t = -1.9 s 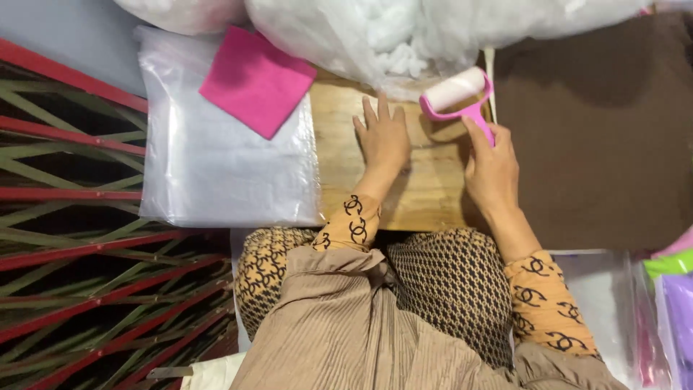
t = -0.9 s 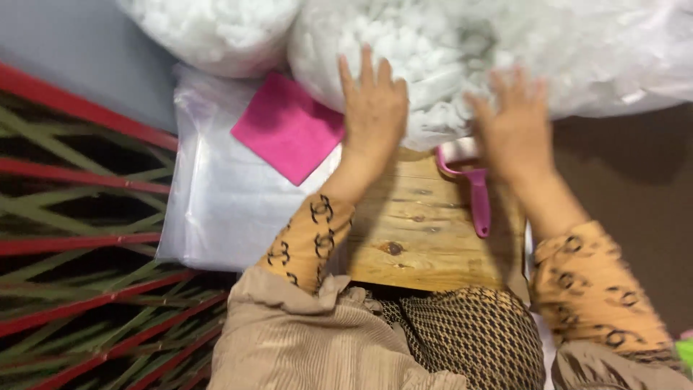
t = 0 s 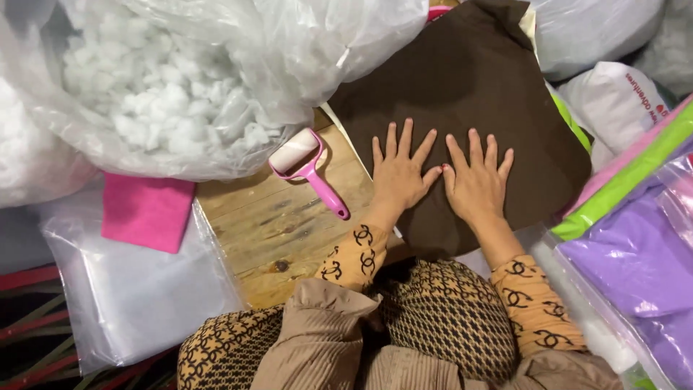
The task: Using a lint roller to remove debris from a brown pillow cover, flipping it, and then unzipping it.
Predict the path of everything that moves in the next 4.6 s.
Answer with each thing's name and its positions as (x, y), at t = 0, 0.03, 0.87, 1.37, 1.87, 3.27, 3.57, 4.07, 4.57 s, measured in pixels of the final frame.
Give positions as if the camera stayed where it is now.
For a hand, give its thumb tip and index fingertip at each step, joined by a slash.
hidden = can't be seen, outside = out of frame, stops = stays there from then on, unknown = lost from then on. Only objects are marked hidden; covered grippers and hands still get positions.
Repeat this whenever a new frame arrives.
brown pillow cover: (460, 128) (460, 128) (454, 141) (466, 167) (376, 222) (275, 258) (279, 236) (278, 226) (281, 221)
left hand: (441, 169)/(432, 131) (441, 162)/(431, 126) (424, 79)/(426, 57) (419, 112)/(419, 123) (205, 248)/(203, 233) (36, 327)/(12, 317) (147, 219)/(142, 209) (272, 267)/(258, 236) (320, 224)/(303, 195)

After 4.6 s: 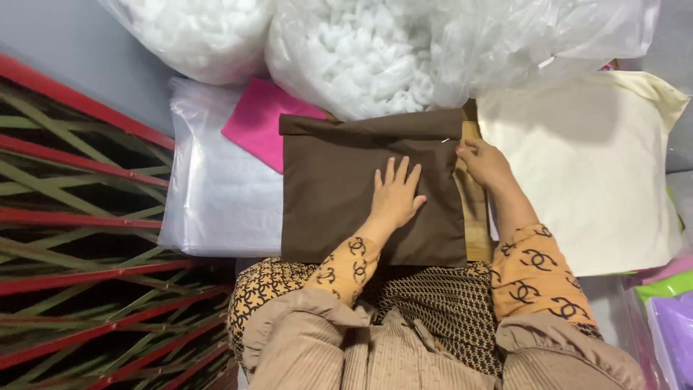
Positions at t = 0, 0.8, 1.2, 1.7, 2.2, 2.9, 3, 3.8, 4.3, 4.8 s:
pink lint roller: (450, 130) (450, 130) (450, 130) (456, 124) (367, 203) (387, 210) (391, 215) (468, 212) (451, 217) (409, 217)
left hand: (424, 199)/(417, 169) (396, 188)/(393, 161) (345, 182)/(335, 144) (353, 207)/(351, 164) (341, 248)/(333, 206) (352, 230)/(339, 189) (352, 232)/(339, 188) (355, 232)/(341, 185) (352, 236)/(340, 189) (369, 231)/(355, 186)
right hand: (455, 150)/(465, 143) (464, 149)/(463, 149) (429, 182)/(431, 163) (468, 151)/(483, 123) (393, 201)/(388, 188) (415, 209)/(401, 199) (419, 208)/(407, 200) (496, 214)/(482, 201) (482, 218)/(473, 211) (440, 212)/(427, 203)

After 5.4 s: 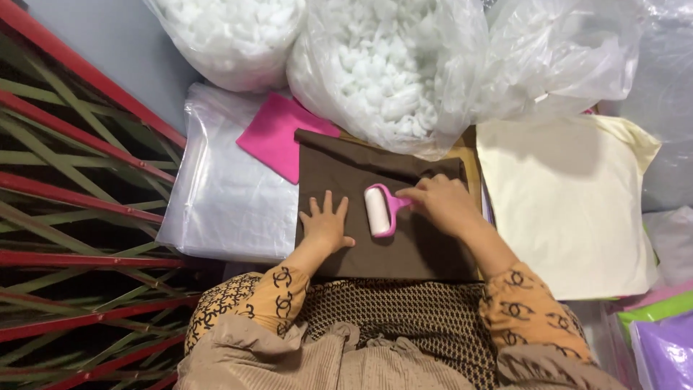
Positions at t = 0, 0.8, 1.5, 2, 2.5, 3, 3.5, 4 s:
pink lint roller: (390, 207) (411, 194) (446, 199) (409, 214) (389, 193) (459, 188) (485, 219) (494, 219)
left hand: (356, 244)/(345, 202) (346, 230)/(339, 195) (350, 231)/(342, 191) (349, 232)/(341, 194) (356, 229)/(345, 190) (362, 230)/(352, 187) (375, 225)/(363, 184) (405, 234)/(386, 199)
right hand: (416, 206)/(406, 197) (434, 194)/(426, 185) (466, 200)/(459, 189) (437, 213)/(428, 202) (416, 194)/(408, 184) (477, 192)/(473, 179) (502, 224)/(496, 212) (523, 224)/(515, 213)

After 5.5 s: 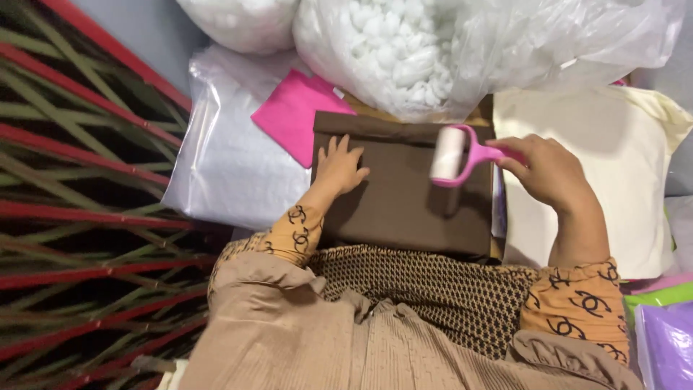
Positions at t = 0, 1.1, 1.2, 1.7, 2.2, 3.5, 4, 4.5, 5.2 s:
pink lint roller: (466, 155) (450, 182) (467, 182) (448, 198) (508, 145) (389, 180) (418, 182) (457, 196) (407, 199)
brown pillow cover: (403, 184) (400, 185) (404, 182) (434, 183) (406, 98) (399, 152) (380, 159) stops
left hand: (369, 167)/(363, 143) (390, 133)/(395, 125) (393, 129)/(396, 126) (451, 97)/(444, 106) (331, 100)/(332, 79) (371, 220)/(356, 174) (336, 217)/(326, 160) (358, 210)/(343, 160) (359, 225)/(351, 177)
right hand: (498, 159)/(492, 145) (477, 191)/(471, 179) (494, 198)/(487, 183) (482, 211)/(471, 198) (527, 173)/(510, 164) (417, 179)/(413, 168) (439, 190)/(433, 172) (479, 204)/(473, 190) (427, 202)/(421, 190)

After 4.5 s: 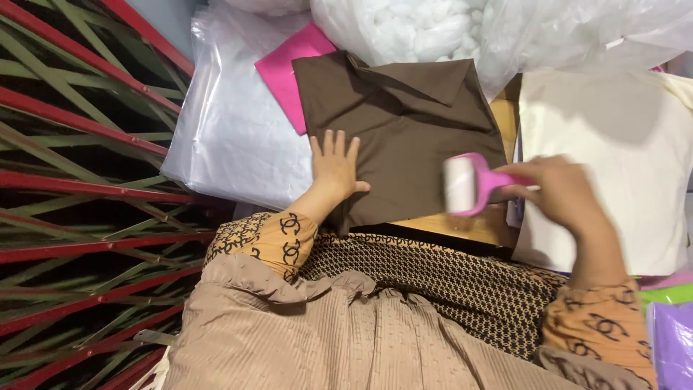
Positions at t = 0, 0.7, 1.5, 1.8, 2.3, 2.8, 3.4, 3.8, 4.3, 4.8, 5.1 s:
pink lint roller: (478, 182) (424, 182) (504, 130) (415, 140) (487, 134) (526, 158) (519, 181) (520, 191) (492, 163) (445, 131) (481, 139)
left hand: (370, 191)/(356, 138) (370, 207)/(364, 156) (355, 195)/(348, 144) (357, 199)/(354, 150) (362, 198)/(357, 150) (373, 204)/(367, 150) (366, 204)/(353, 140) (346, 205)/(340, 141) (353, 207)/(350, 145) stops
right hand: (501, 192)/(496, 177) (446, 187)/(440, 174) (513, 129)/(518, 118) (440, 145)/(436, 131) (508, 145)/(508, 129) (536, 163)/(541, 147) (542, 189)/(540, 173) (539, 194)/(535, 183) (522, 167)/(512, 154) (464, 139)/(461, 122) (498, 148)/(499, 130)

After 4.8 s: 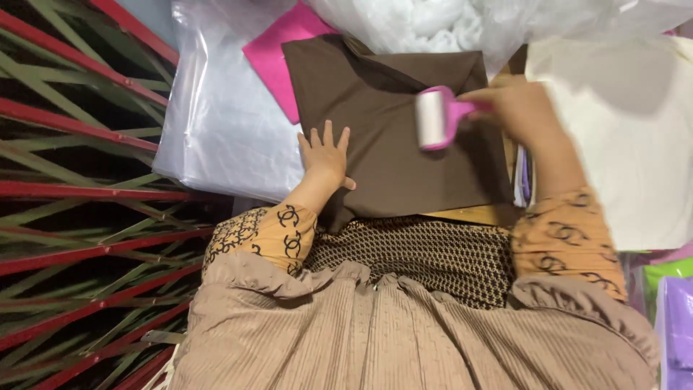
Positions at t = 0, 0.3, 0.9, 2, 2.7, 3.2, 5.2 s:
pink lint roller: (447, 115) (485, 121) (500, 144) (478, 187) (456, 192) (473, 205) (587, 184)
brown pillow cover: (395, 132) (400, 134) (396, 131) (429, 130) (474, 218) (458, 315) (468, 109)
left hand: (356, 191)/(347, 129) (356, 193)/(348, 131) (355, 193)/(348, 129) (441, 44)/(452, 50) (495, 115)/(531, 151) (453, 246)/(486, 193) (246, 56)/outside
right hand: (467, 122)/(463, 104) (503, 129)/(503, 110) (523, 157)/(521, 138) (517, 201)/(502, 186) (513, 220)/(490, 194) (537, 242)/(510, 210) outside

